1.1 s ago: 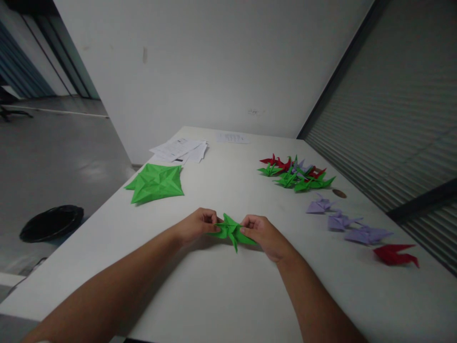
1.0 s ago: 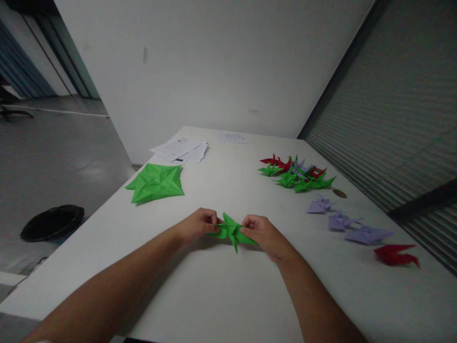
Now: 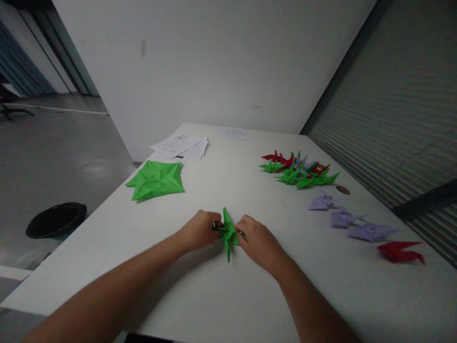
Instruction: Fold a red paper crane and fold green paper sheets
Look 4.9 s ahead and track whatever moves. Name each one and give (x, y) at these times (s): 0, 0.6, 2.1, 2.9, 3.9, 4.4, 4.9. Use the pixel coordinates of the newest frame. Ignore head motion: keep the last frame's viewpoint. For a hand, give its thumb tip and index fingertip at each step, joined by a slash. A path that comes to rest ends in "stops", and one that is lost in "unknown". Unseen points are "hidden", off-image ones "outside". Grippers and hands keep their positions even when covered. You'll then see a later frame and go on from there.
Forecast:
green origami paper (crane / creased sheet): (228, 232) (227, 213) (225, 224) (226, 220) (239, 221) (241, 240) (234, 245)
left hand: (217, 232)/(219, 234) (222, 217)/(212, 220) (221, 229)/(220, 216) (221, 221)/(219, 210) (225, 230)/(219, 236) (226, 253)/(238, 237) (232, 250)/(225, 250)
right hand: (240, 234)/(236, 239) (224, 223)/(230, 241) (235, 226)/(233, 223) (243, 221)/(237, 222) (251, 215)/(244, 217) (244, 217)/(240, 223) (237, 221)/(238, 234)

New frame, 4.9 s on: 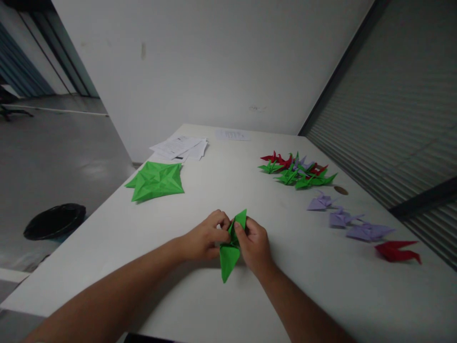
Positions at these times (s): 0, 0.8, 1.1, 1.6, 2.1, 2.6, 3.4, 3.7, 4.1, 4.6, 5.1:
green origami paper (crane / creased sheet): (232, 245) (237, 226) (240, 222) (235, 218) (239, 219) (235, 218) (233, 220) (232, 219) (231, 218) (228, 212) (227, 217)
left hand: (231, 250)/(223, 250) (224, 235)/(225, 240) (222, 230)/(224, 236) (219, 223)/(223, 227) (217, 218)/(216, 217) (221, 210)/(216, 211) (221, 213)/(215, 209) (216, 211)/(210, 201) (214, 210)/(206, 193) (192, 193)/(207, 195) (199, 192)/(212, 193)
right hand: (236, 222)/(236, 235) (247, 218)/(243, 221) (249, 217)/(247, 225) (234, 220)/(234, 216) (242, 220)/(241, 215) (235, 225)/(233, 222) (236, 226)/(235, 216) (246, 220)/(247, 209) (252, 217)/(252, 214) (252, 213)/(253, 209) (247, 221)/(248, 207)

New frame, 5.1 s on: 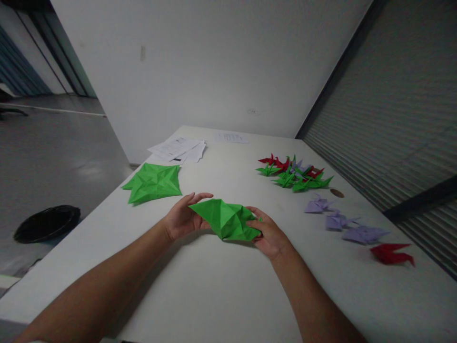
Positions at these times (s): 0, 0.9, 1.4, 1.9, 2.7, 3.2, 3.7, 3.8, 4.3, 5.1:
green origami paper (crane / creased sheet): (226, 219) (228, 219) (229, 235) (225, 230) (232, 229) (227, 227) (224, 228) (223, 229) (224, 237) (224, 240)
left hand: (198, 194)/(211, 195) (210, 223)/(213, 198) (219, 238)/(228, 223) (226, 243)/(224, 215) (230, 250)/(233, 222) (221, 256)/(228, 218) (211, 222)/(210, 198) (211, 223)/(210, 198) (214, 227)/(213, 202) (211, 228)/(219, 211)
right hand: (245, 223)/(246, 209) (245, 214)/(246, 210) (244, 225)/(246, 218) (224, 233)/(225, 213) (230, 235)/(236, 211) (255, 243)/(258, 211) (248, 227)/(246, 213) (246, 229)/(245, 213) (242, 228)/(242, 209) (243, 229)/(244, 213)

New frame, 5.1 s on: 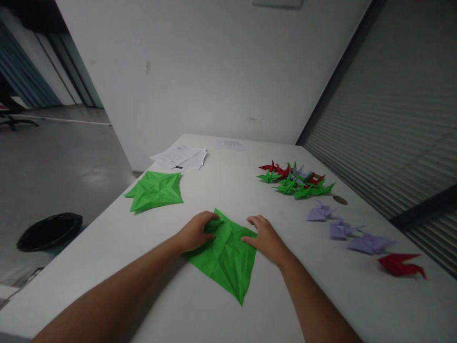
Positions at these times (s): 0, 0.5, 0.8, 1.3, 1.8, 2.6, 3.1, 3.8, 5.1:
green origami paper (crane / creased sheet): (225, 250) (224, 250) (228, 256) (210, 216) (159, 187) stops
green paper crane: (287, 188) (287, 188) (287, 188) (287, 188) (287, 188) (285, 186) (275, 187) (220, 232) (222, 229)
left hand: (211, 237)/(219, 219) (217, 225)/(221, 208) (216, 231)/(217, 220) (194, 187)/(190, 190) (137, 184)/(134, 184) (216, 257)/(213, 260) (214, 248)/(214, 253) (224, 231)/(221, 226) (221, 228)/(220, 224)
right hand: (244, 238)/(244, 222) (244, 238)/(244, 224) (244, 238)/(244, 224) (251, 226)/(252, 219) (251, 224)/(250, 220) (290, 182)/(291, 180) (269, 183)/(270, 183) (232, 229)/(229, 233) (230, 231)/(230, 233)

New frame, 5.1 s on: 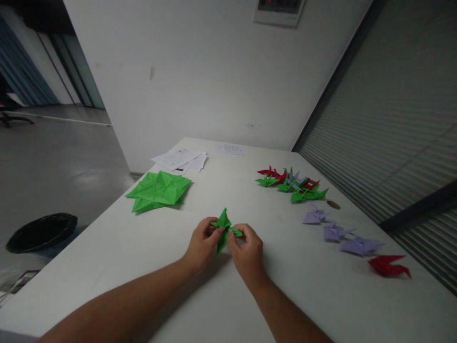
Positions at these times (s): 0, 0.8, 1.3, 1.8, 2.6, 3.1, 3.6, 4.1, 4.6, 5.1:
green paper crane: (225, 229) (221, 225) (230, 236) (223, 235) (226, 228) (224, 233) (221, 227) (221, 228) (228, 238) (231, 234)
left hand: (224, 228)/(222, 225) (211, 223)/(208, 222) (223, 232)/(214, 226) (219, 232)/(214, 231) (229, 237)/(223, 227) (229, 238)/(222, 227) (223, 229)/(216, 221) (219, 225)/(215, 222) (226, 233)/(221, 232) (233, 246)/(223, 233)
right hand: (232, 231)/(232, 233) (237, 224)/(241, 228) (229, 228)/(237, 227) (223, 237)/(228, 232) (228, 232)/(232, 234) (225, 233)/(228, 237) (227, 238)/(232, 236) (223, 245)/(231, 242) (229, 234)/(231, 233) (230, 242)/(232, 242)

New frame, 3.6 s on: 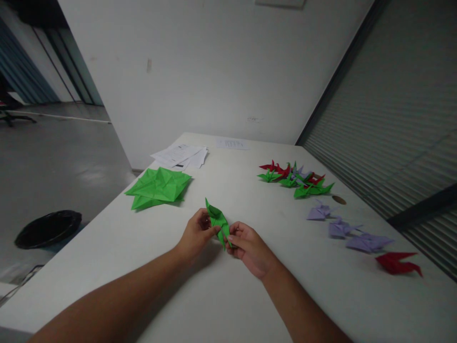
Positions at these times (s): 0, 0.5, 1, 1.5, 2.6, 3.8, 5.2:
green paper crane: (220, 225) (220, 226) (227, 237) (229, 232) (225, 233) (225, 230) (232, 238)
left hand: (223, 227)/(216, 218) (219, 222)/(215, 219) (226, 231)/(221, 229) (233, 245)/(223, 230) (225, 236)/(218, 226) (224, 229)/(215, 231) (224, 244)/(231, 238)

